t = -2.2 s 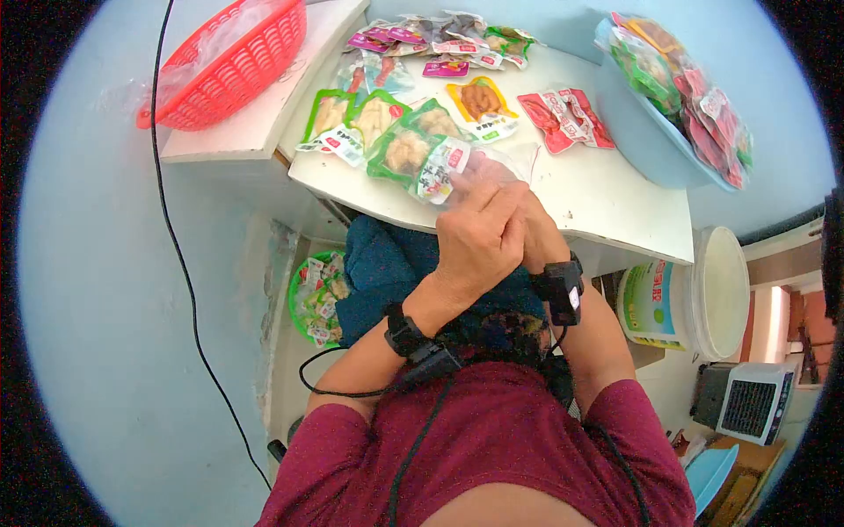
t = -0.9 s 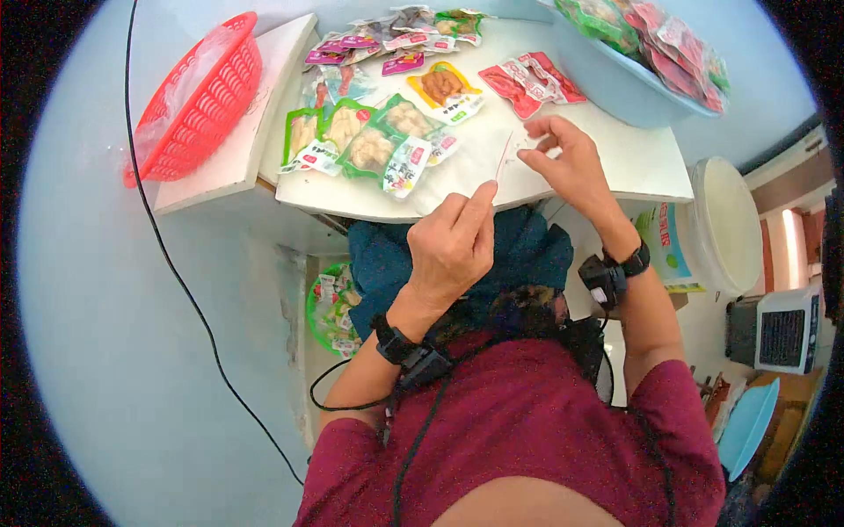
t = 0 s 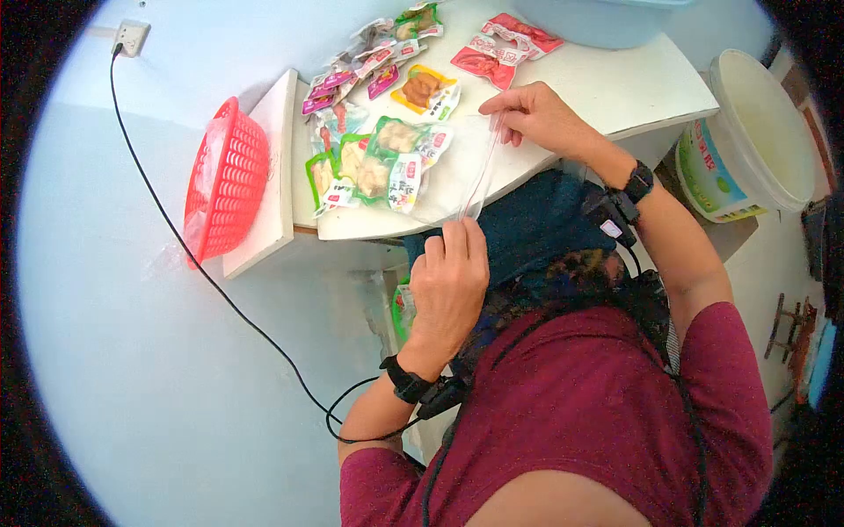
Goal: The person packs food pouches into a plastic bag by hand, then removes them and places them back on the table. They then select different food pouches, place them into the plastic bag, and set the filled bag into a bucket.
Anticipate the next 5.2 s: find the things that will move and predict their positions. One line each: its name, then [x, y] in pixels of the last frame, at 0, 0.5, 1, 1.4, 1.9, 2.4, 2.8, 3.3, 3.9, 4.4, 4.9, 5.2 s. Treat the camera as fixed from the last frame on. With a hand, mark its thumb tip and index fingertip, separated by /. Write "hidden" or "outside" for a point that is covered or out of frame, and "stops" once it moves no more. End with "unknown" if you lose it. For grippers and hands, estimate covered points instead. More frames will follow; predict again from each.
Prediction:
clear zip bag: [429, 165] [400, 162] [399, 155] [389, 129] [412, 120] [437, 118] [433, 125] [436, 143] [420, 134] [446, 141] [444, 151] [465, 167]
green and white food pouch: [386, 179] [378, 176] [449, 220] [423, 161] [426, 162] [435, 158] [430, 163] [436, 164] [431, 167] [443, 167] [448, 188] [457, 191]
left hand: [470, 240]/[464, 226] [385, 229]/[388, 221] [279, 184]/[273, 164] [300, 176]/[290, 145] [364, 119]/[338, 87] [378, 93]/[371, 94] [378, 98]/[368, 106] [398, 104]/[389, 98] [329, 155]/[319, 148] [394, 130]/[387, 130] [401, 109]/[401, 127] [443, 137]/[451, 137]
right hand: [498, 121]/[481, 114] [467, 106]/[468, 100] [389, 28]/[397, 42] [425, 24]/[434, 45] [440, 22]/[436, 43] [445, 42]/[445, 49] [437, 62]/[437, 64] [420, 86]/[425, 88] [459, 50]/[462, 62] [461, 152]/[435, 95] [490, 195]/[465, 178] [504, 191]/[472, 147]

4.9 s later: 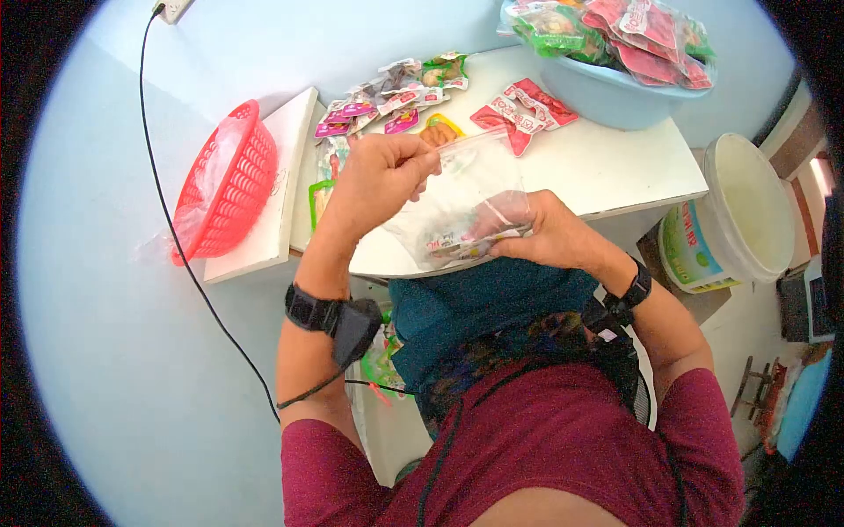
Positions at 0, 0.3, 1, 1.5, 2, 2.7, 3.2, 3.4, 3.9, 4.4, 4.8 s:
clear zip bag: [464, 208] [476, 225] [462, 235] [725, 203] [741, 205] hidden hidden hidden hidden hidden hidden
green and white food pouch: [455, 241] [459, 243] [452, 243] [713, 205] [738, 209] hidden hidden hidden hidden hidden hidden
left hand: [434, 161]/[430, 177] [459, 193]/[464, 193] [450, 197]/[452, 193] [493, 207]/[493, 219] [481, 206]/[482, 215] [483, 206]/[480, 210] stops
right hand: [498, 254]/[478, 236] [510, 252]/[489, 208] [489, 246]/[459, 207] [752, 212]/[747, 170] [748, 206]/[755, 198] [725, 231]/[725, 227] [726, 230]/[728, 228] [724, 229]/[726, 228] [717, 228]/[720, 227] [712, 228]/[715, 227] [710, 226]/[712, 225]

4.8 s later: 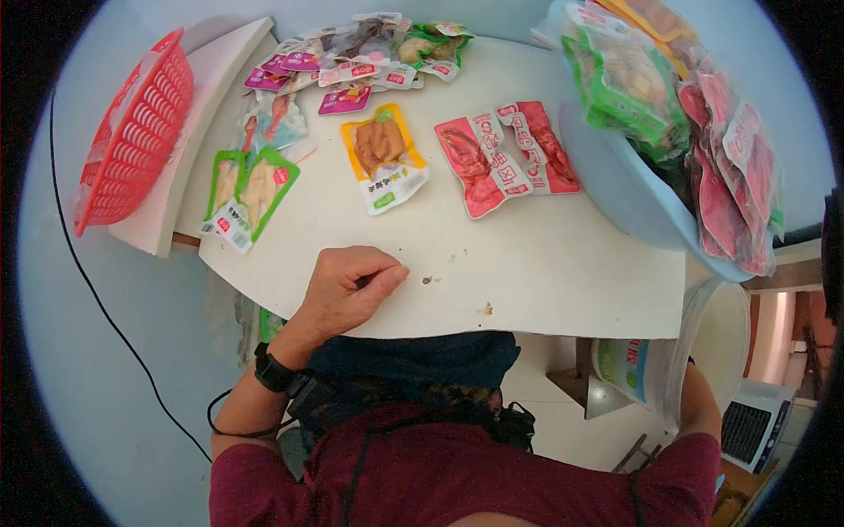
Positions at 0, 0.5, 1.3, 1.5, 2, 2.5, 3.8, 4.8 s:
clear zip bag: hidden hidden hidden hidden hidden [82, 160] hidden [300, 426]
left hand: [403, 274]/[396, 274] [402, 273]/[396, 277] [399, 272]/[396, 275] [401, 275]/[396, 277] [375, 285]/[377, 281] [91, 153]/[91, 139] unknown
right hand: [657, 331]/[660, 329] [658, 333]/[661, 330] [676, 339]/[677, 333] [697, 345]/[698, 349] [516, 347]/[520, 325] [391, 279]/[389, 262] [362, 297]/[375, 243] [339, 420]/[342, 404]

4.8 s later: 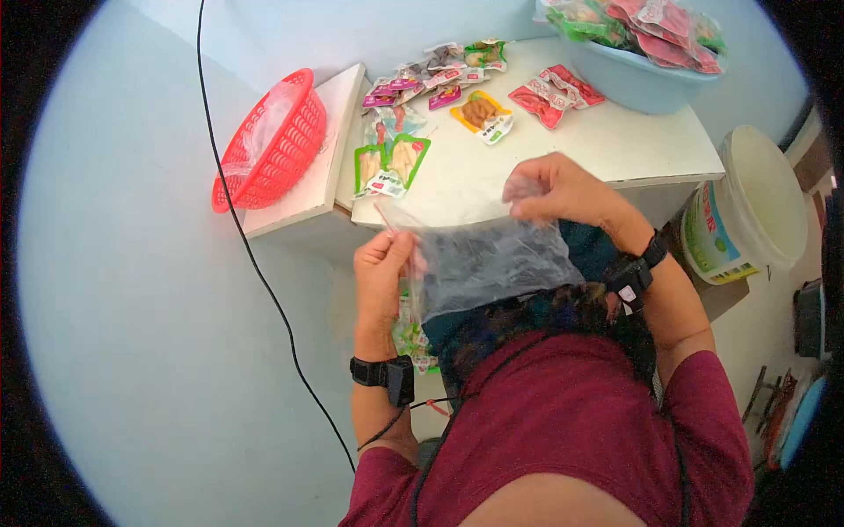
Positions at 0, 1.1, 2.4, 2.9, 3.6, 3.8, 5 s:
clear zip bag: [477, 257] [453, 231] [451, 177] [443, 179] [447, 179] [442, 179] [451, 189]
left hand: [405, 234]/[415, 242] [372, 239]/[387, 242] [474, 189]/[475, 163] [480, 183]/[477, 164] [464, 173]/[461, 161] [471, 174]/[470, 159] [478, 174]/[474, 160]
right hand: [512, 210]/[511, 204] [533, 192]/[531, 190] [492, 167]/[493, 171] [488, 163]/[492, 144] [505, 172]/[503, 152] [493, 165]/[496, 144] [513, 153]/[501, 146]

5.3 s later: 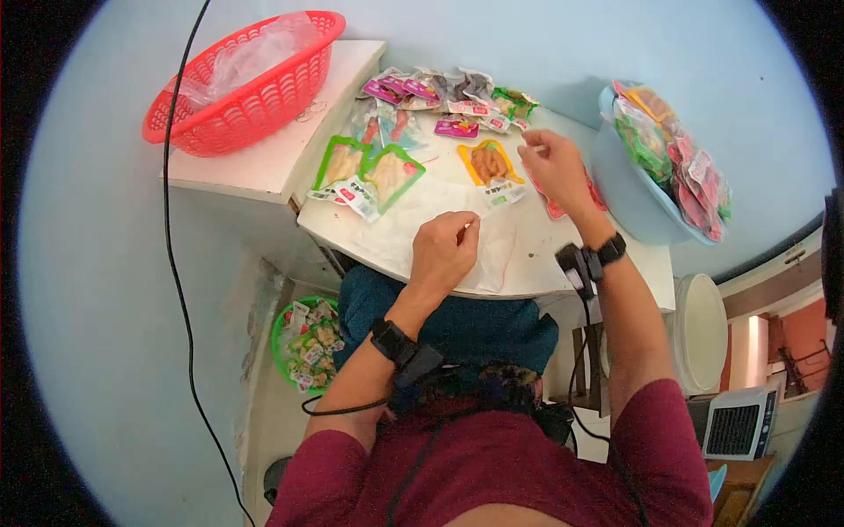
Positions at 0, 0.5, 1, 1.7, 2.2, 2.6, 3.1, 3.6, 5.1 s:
clear zip bag: [435, 235] [434, 233] [436, 232] [437, 229] [440, 232] [445, 246] [447, 243] [462, 244] [466, 242]
dark duck leg pouch: hidden hidden [489, 77] [550, 134] [583, 192] [601, 201] [587, 261] [550, 283] [424, 233]
dark duck leg pouch: hidden hidden [471, 88] [529, 155] [541, 210] stops
dark duck leg pouch: hidden hidden [463, 88] [504, 149] [528, 175] stops
left hand: [474, 224]/[475, 223] [472, 230]/[472, 227] [472, 229]/[471, 227] [473, 228]/[470, 225] [477, 231]/[476, 229] [490, 251]/[487, 243] [501, 236]/[494, 229] [525, 247]/[523, 239] [524, 254]/[522, 242]
right hand: [521, 151]/[526, 137] [462, 115]/[454, 76] [486, 104]/[482, 93] [555, 183]/[552, 161] [608, 226]/[607, 192] [616, 236]/[624, 222] [641, 278]/[628, 264] [600, 295]/[586, 278] [501, 279]/[494, 279]

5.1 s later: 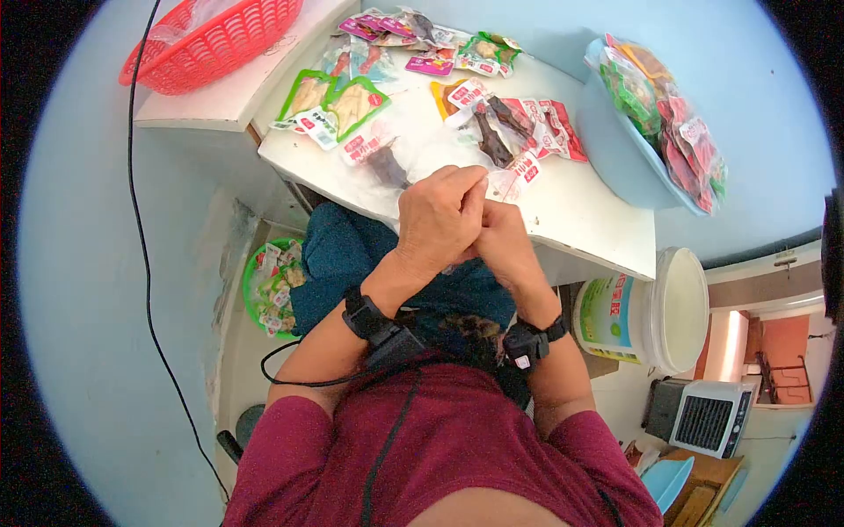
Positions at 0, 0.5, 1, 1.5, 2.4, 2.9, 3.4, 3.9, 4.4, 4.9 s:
clear zip bag: [422, 171] [431, 178] [428, 183] [433, 181] [431, 213] [431, 213] [439, 205] [437, 203] [438, 184] [440, 168]
dark duck leg pouch: [496, 145] [495, 146] [496, 147] [570, 202] [556, 267] [565, 266] [539, 291] [519, 268] [464, 184] [433, 143]
left hand: [481, 185]/[480, 172] [478, 218]/[473, 188] [462, 225]/[460, 209] [486, 239]/[489, 201] [552, 268]/[557, 259] [557, 263]/[558, 258] [463, 258]/[458, 242] [472, 243]/[473, 237] [482, 233]/[490, 220] [482, 236]/[490, 219]
right hand: [457, 213]/[451, 214] [516, 180]/[541, 172] [516, 178]/[530, 173] [613, 211]/[616, 206] [598, 282]/[611, 244] [592, 301]/[584, 280] [581, 304]/[573, 293] [556, 273]/[541, 259] [516, 213]/[501, 190] [475, 174]/[471, 152]

